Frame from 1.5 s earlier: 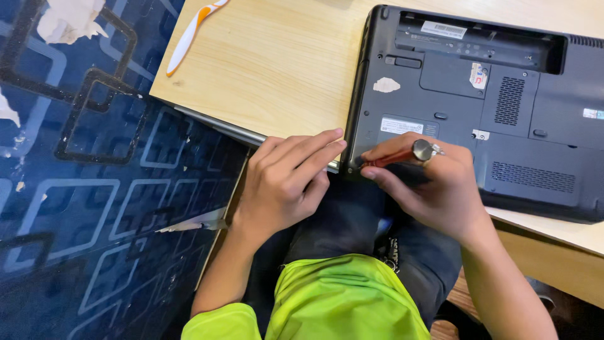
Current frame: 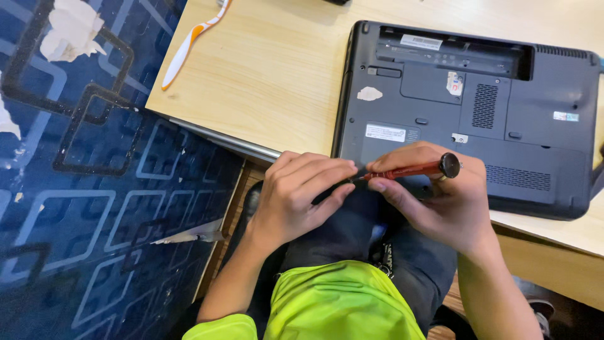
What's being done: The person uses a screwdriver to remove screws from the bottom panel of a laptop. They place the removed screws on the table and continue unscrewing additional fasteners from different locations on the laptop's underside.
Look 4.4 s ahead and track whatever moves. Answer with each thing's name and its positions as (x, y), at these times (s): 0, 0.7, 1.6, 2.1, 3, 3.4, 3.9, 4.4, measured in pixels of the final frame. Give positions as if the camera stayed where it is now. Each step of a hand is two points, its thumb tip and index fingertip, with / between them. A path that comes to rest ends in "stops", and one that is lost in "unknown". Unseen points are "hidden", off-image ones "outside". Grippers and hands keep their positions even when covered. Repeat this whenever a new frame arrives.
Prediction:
red precision screwdriver with black cap: (408, 171) (476, 182) (559, 211) outside outside outside outside outside
left hand: (352, 182)/(356, 172) (391, 180)/(394, 179) (474, 197)/(476, 193) (522, 120)/(524, 101) (432, 11)/(432, 15) (433, 11)/(437, 15) (430, 7)/(434, 12) (554, 42)/(559, 39)
right hand: (373, 181)/(380, 177) (432, 185)/(445, 178) (514, 212)/(515, 201) outside outside outside outside outside

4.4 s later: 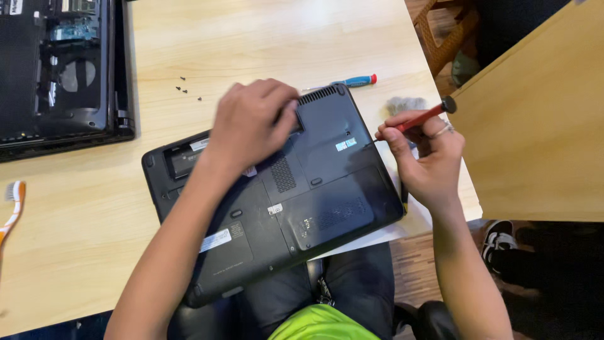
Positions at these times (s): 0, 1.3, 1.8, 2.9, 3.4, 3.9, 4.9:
red precision screwdriver with black cap: (415, 121) (378, 111) (379, 110) (352, 55) (344, 74) (336, 89) (319, 154)
left hand: (290, 104)/(293, 99) (333, 94)/(343, 90) (332, 93)/(341, 89) (247, 55)/(256, 48) (95, 175)/(110, 159) (146, 234)/(127, 218) (280, 212)/(268, 185)
right hand: (384, 128)/(389, 121) (355, 118)/(363, 117) (354, 118)/(362, 115) (329, 56)/(336, 60) unknown

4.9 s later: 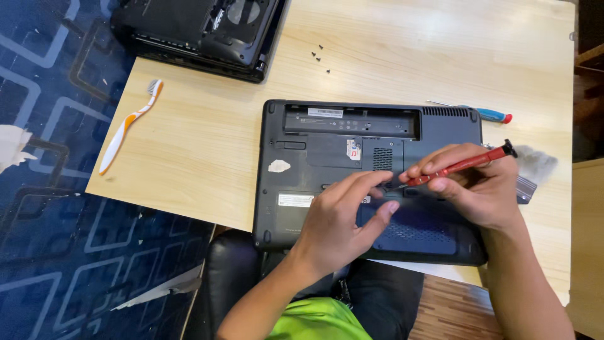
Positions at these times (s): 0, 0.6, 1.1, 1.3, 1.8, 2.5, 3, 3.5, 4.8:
red precision screwdriver with black cap: (455, 168) (444, 177) (374, 149) (369, 146) (353, 155) (354, 160) (323, 147) (284, 116) (282, 118)
left hand: (392, 205)/(391, 176) (361, 210)/(359, 184) (306, 189)/(303, 173) (291, 185)/(287, 174) (276, 186)/(277, 176) (282, 185)/(281, 177) (277, 194)/(271, 167) (241, 152)/(239, 138) (242, 153)/(240, 140)
right hand: (432, 185)/(428, 171) (425, 189)/(425, 175) (354, 167)/(356, 154) (353, 161)/(357, 149) (334, 171)/(339, 158) (329, 174)/(334, 165) (301, 165)/(304, 151) (266, 130)/(269, 125) (263, 130)/(267, 126)

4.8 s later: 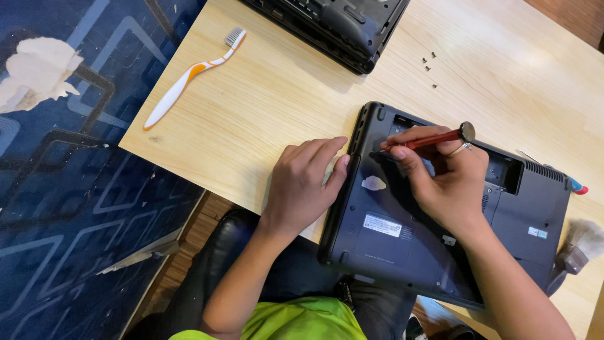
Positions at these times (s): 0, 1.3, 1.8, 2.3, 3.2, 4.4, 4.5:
red precision screwdriver with black cap: (425, 141) (485, 134) (541, 114) outside outside outside outside
small black screw: (428, 68) (428, 68) (428, 68) (428, 68) (538, 85) (548, 88) (542, 89)
left hand: (344, 158)/(346, 141) (313, 126)/(324, 114) (303, 67)/(312, 57) (417, 78)/(429, 72) (529, 84)/(526, 78) (540, 94)/(529, 82) (536, 93)/(532, 83)
right hand: (393, 146)/(396, 141) (453, 135)/(448, 130) (505, 106)/(503, 110) (596, 80)/(592, 86) outside outside outside

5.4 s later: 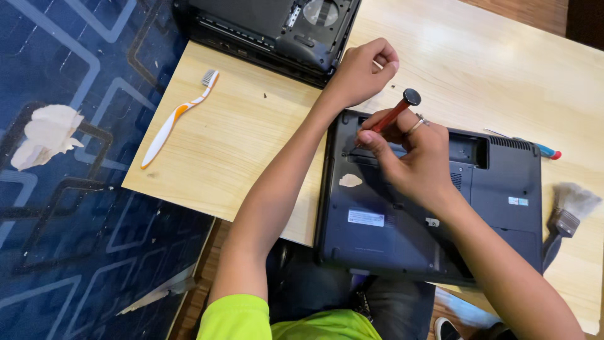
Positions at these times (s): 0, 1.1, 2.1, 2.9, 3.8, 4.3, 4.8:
red precision screwdriver with black cap: (385, 121) (365, 136) stops
left hand: (393, 65)/(392, 68) (403, 42)/(402, 45) (407, 122)/(431, 105) (418, 116)/(438, 118) (413, 104)/(439, 110) (416, 109)/(447, 96) (413, 108)/(445, 92)
right hand: (362, 133)/(368, 129) (342, 150)/(354, 147) (341, 156)/(360, 151) (356, 148)/(355, 149) (344, 151)/(362, 148) (343, 146)/(370, 156) (343, 154)/(359, 150)

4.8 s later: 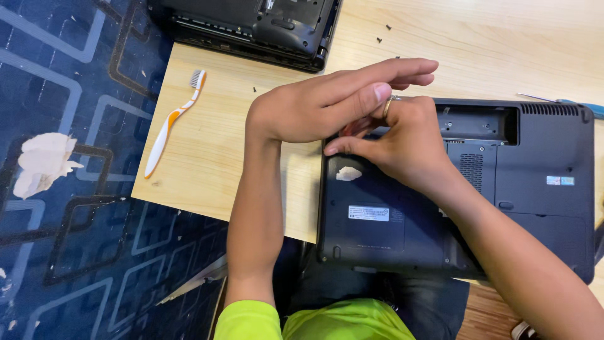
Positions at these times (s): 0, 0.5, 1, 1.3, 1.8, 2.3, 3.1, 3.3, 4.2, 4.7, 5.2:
red precision screwdriver with black cap: (346, 129) (346, 116) (372, 103) (362, 112) (360, 115) (352, 124) (536, 150) (578, 235) (556, 317) (600, 338) outside
left hand: (385, 92)/(430, 65) (373, 80)/(417, 61) (345, 14)/(372, 21) (348, 18)/(367, 22) (348, 22)/(366, 26) (350, 25)/(363, 24) (392, 73)/(400, 76) (430, 107)/(435, 108) (450, 143)/(450, 144) (457, 144)/(458, 144) (454, 141)/(462, 141)
right hand: (329, 148)/(347, 140) (330, 136)/(351, 131) (345, 127)/(357, 120) (339, 133)/(352, 129) (338, 134)/(352, 129) (330, 143)/(341, 134) (477, 164)/(495, 144) (525, 243)/(540, 227) (524, 303)/(536, 298) (571, 333)/(584, 318) outside

